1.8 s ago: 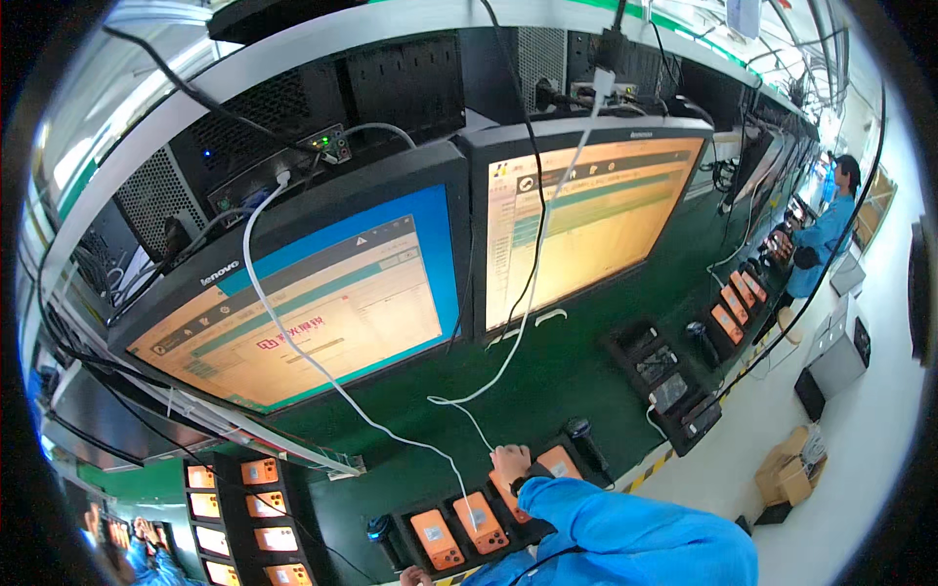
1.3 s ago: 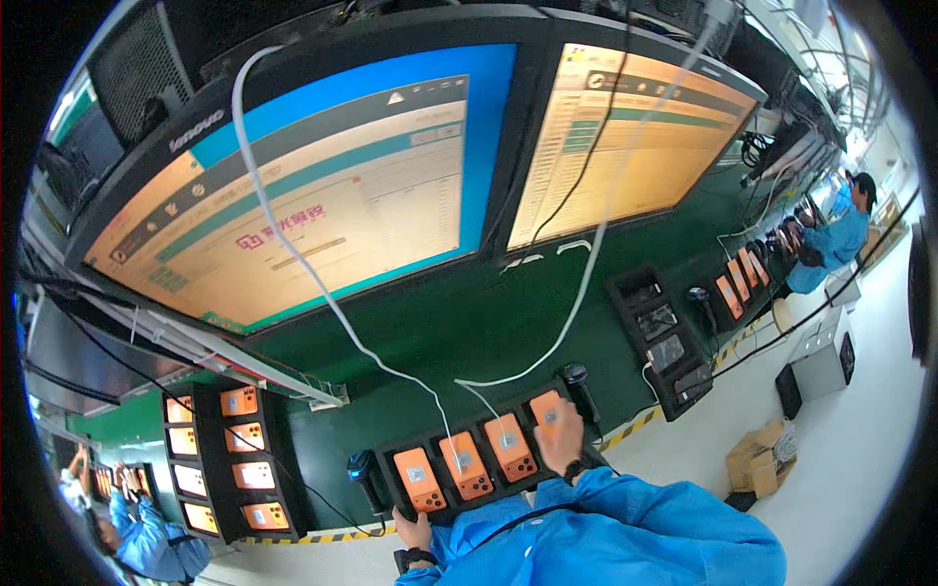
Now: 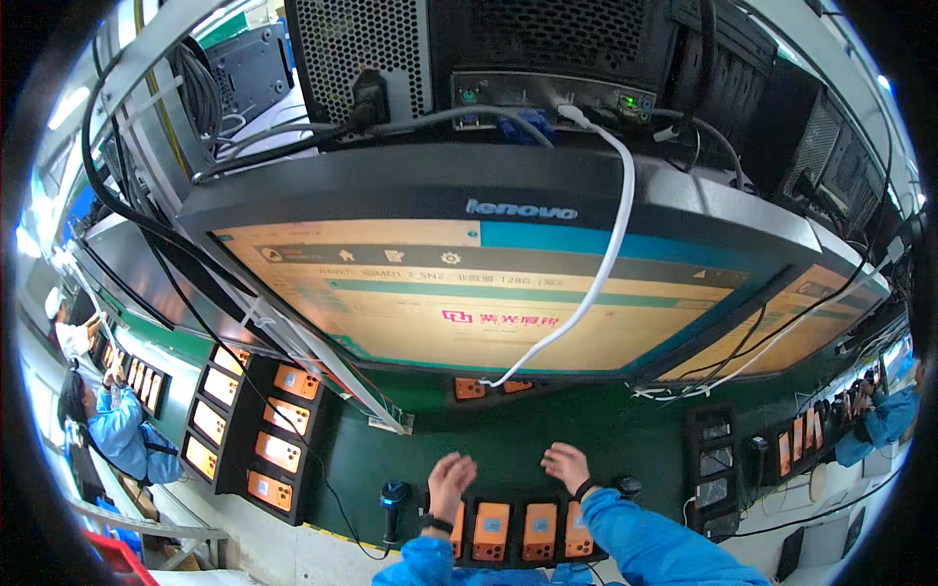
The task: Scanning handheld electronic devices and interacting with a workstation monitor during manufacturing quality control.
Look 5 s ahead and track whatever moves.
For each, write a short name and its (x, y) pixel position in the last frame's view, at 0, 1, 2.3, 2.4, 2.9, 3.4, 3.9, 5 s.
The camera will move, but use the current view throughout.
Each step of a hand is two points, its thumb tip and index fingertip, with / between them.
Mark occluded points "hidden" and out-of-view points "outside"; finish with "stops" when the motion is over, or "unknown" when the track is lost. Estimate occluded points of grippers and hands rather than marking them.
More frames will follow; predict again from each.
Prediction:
blue and black barcode scanner: (393, 505) (422, 541) (385, 506) stops
black barcode scanner: (627, 488) (627, 488) (627, 488) (627, 488) (627, 488) (627, 488) (627, 488) (622, 516)
white USB cable: (604, 271) (778, 350) (533, 346) (523, 341) (508, 329) (455, 336) (485, 348) (493, 379)
left hand: (457, 466)/(454, 457) (437, 550)/(432, 557) (464, 518)/(447, 496) (464, 514)/(446, 492) (473, 536)/(447, 513) (477, 545)/(456, 532) (476, 545)/(453, 528) (518, 548)/(520, 547)
right hand: (556, 451)/(555, 445) outside (547, 551)/(542, 549) (541, 550)/(535, 548) (487, 529)/(489, 525) (462, 536)/(462, 531) (466, 539)/(471, 531) (608, 533)/(609, 525)

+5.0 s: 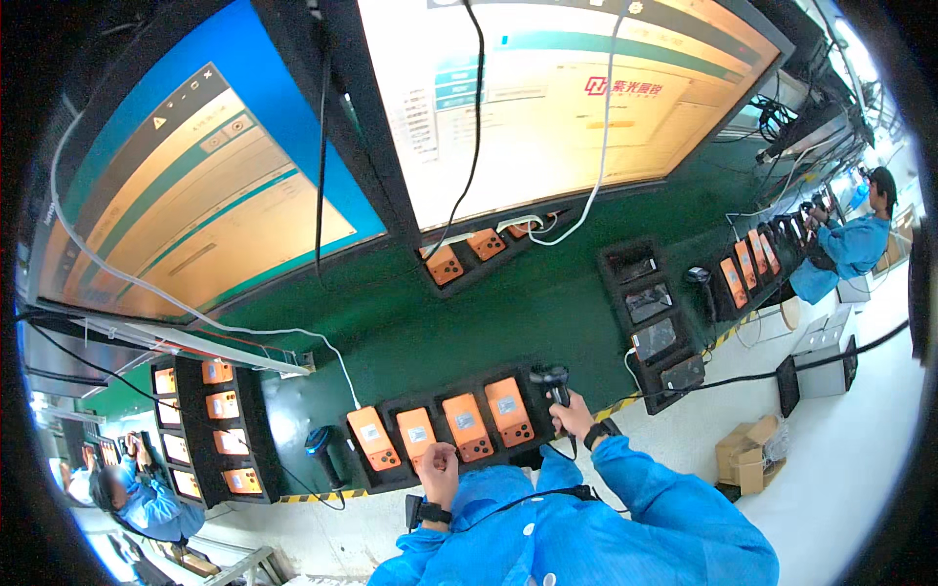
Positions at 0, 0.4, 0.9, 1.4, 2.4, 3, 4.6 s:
orange phone with label: (509, 412) (509, 412) (509, 412) (509, 412) (516, 405) (519, 426) (509, 390)
black barcode scanner: (554, 387) (534, 415) (542, 416) (568, 357) (569, 346) stops
white USB cable: (598, 183) (598, 183) (598, 183) (598, 183) (822, 284) (626, 266) (496, 275)
left hand: (451, 453)/(452, 451) (453, 439)/(453, 436) (436, 452)/(436, 451) (464, 447)/(462, 442) (518, 392)/(491, 384) (518, 425)/(515, 415) (448, 497)/(442, 493)
right hand: (551, 408)/(550, 399) (540, 440)/(540, 432) (547, 439)/(543, 428) (564, 373)/(574, 363) (604, 476)/(598, 481) (590, 438)/(592, 449) (509, 352)/(511, 337)

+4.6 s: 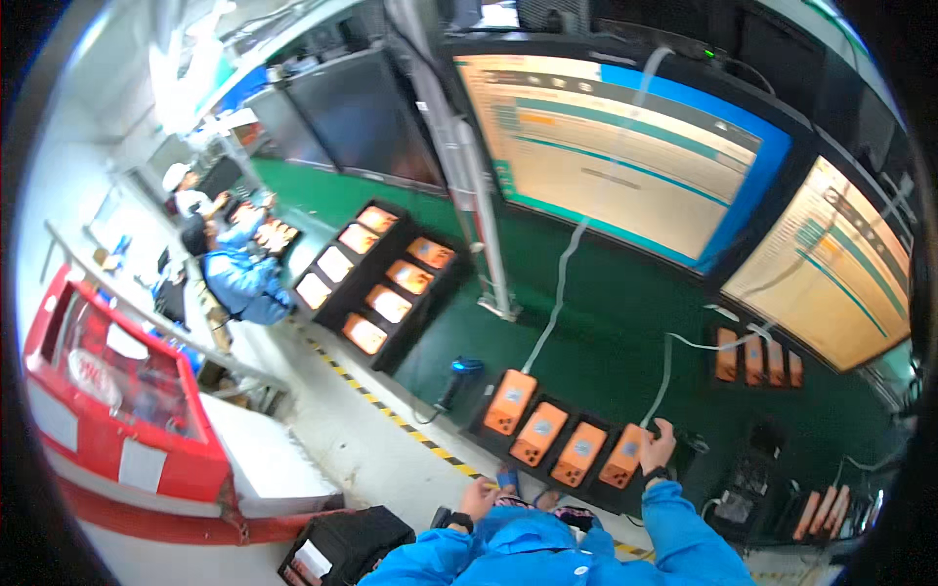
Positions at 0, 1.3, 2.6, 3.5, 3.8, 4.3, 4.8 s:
left hand: (496, 491)/(494, 484) (478, 488)/(478, 484) outside (806, 519)/(806, 516) (811, 498)/(810, 493) (809, 492)/(804, 493) (811, 495)/(807, 500)
right hand: (647, 433)/(658, 423) (583, 548)/(590, 538) outside (802, 567)/(796, 566) (833, 513)/(829, 511) (815, 486)/(813, 488) (823, 495)/(821, 500)

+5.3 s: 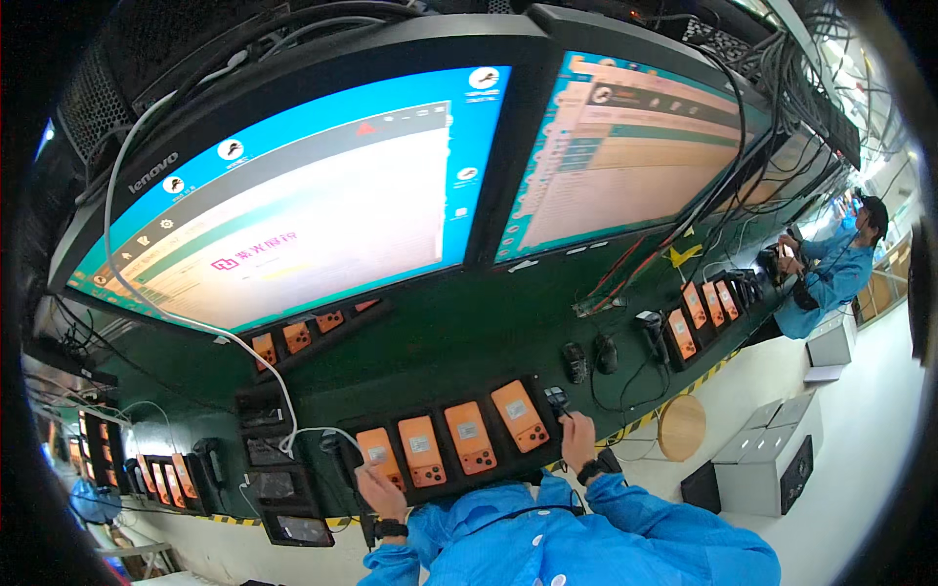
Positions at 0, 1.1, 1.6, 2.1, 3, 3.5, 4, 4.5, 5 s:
black foam tray of four orange phones: (448, 445) (357, 407) (341, 299) (313, 330) stops
black and grey barcode scanner: (334, 453) (334, 453) (334, 453) (334, 453) (378, 473) (344, 463) (334, 454) stops
white USB cable: (205, 327) (286, 335) (258, 387) (301, 337) (295, 297) (311, 290) (290, 283) (276, 256) (271, 292)
left hand: (373, 468)/(377, 466) (326, 462)/(323, 471) (357, 476)/(359, 482) (392, 450)/(404, 454) (392, 487)/(386, 489) (363, 481)/(349, 474) (397, 449)/(375, 439) (389, 461)/(386, 453) (396, 467)/(394, 460)
right hand: (566, 422)/(565, 421) (531, 384)/(523, 384) (457, 284)/(457, 280) (423, 419)/(417, 417) (434, 433)/(420, 447) (459, 432)/(449, 438) (447, 437)/(439, 438) (399, 439)/(398, 437) (394, 457)/(395, 453)

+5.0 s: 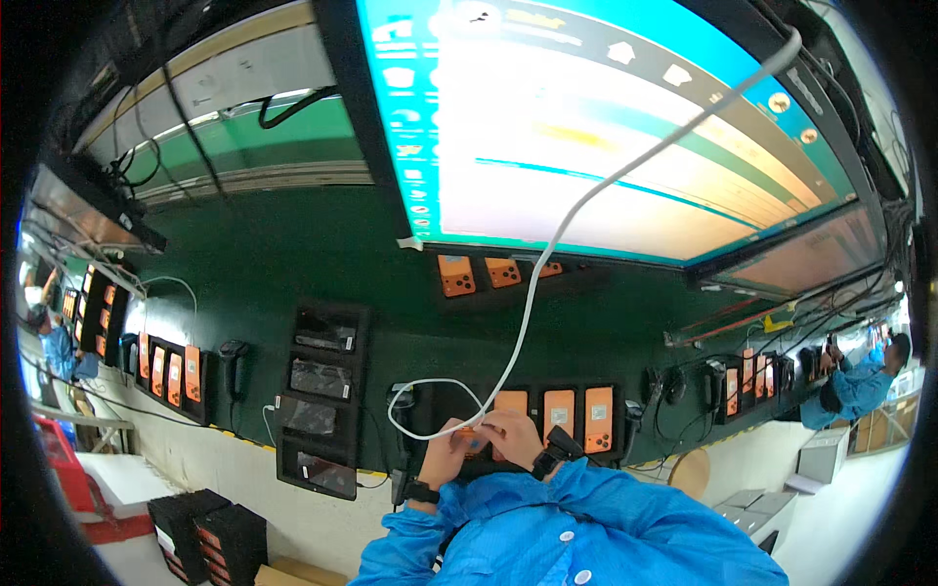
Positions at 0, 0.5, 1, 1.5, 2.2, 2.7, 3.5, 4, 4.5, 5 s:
orange phone with label: (469, 441) (452, 407) stops
orange phone with label: (598, 419) (598, 419) (598, 419) (598, 419) (590, 419) (613, 427) (619, 434) (600, 407) stops
white USB cable: (564, 223) (457, 310) stops
black USB cable: hidden hidden (833, 288) (833, 288) (833, 288) (822, 293) (820, 303) (772, 289) (722, 306) (722, 306)
left hand: (470, 438)/(468, 430) (441, 389)/(433, 377) (469, 440)/(468, 436) (521, 435)/(521, 432) (569, 408)/(564, 386) (582, 434)/(586, 410) (585, 454)/(595, 419) (556, 462)/(547, 429) (532, 457)/(542, 464) outside
right hand: (481, 429)/(481, 424) (603, 420)/(612, 411) (626, 429)/(618, 442) (611, 438)/(603, 449) (625, 422)/(624, 425) (624, 396)/(627, 389) (617, 419)/(617, 411) (598, 365)/(597, 359) (590, 471)/(590, 459) (590, 516)/(588, 513)

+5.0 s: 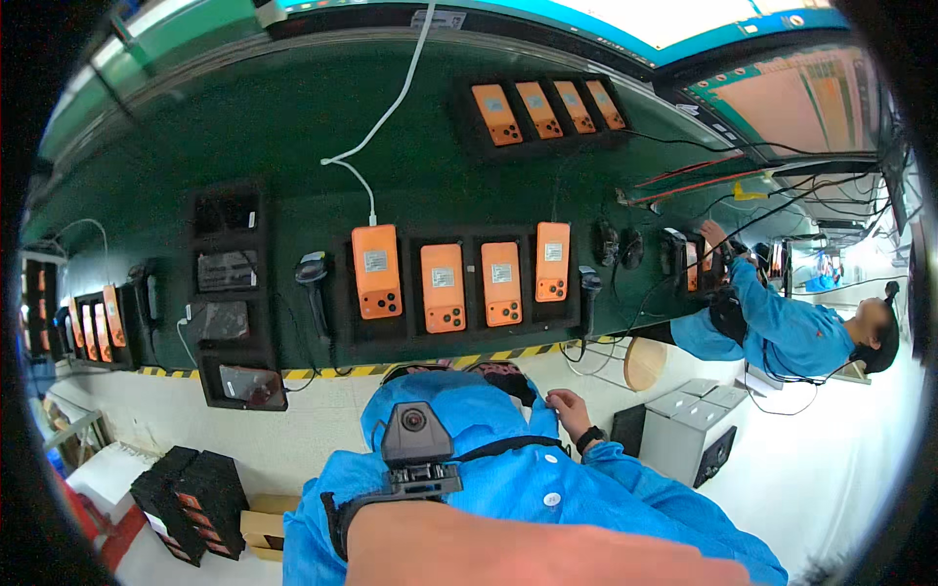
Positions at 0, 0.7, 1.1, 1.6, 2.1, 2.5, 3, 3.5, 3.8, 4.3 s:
right hand: (552, 399)/(549, 395) (530, 425)/(527, 424) (415, 414)/(417, 408) (241, 440)/(239, 431) (143, 384)/(145, 380) (158, 363)/(162, 358) (146, 356)/(150, 352) (133, 341)/(137, 334) (135, 355)/(139, 344) (115, 328)/(120, 319)

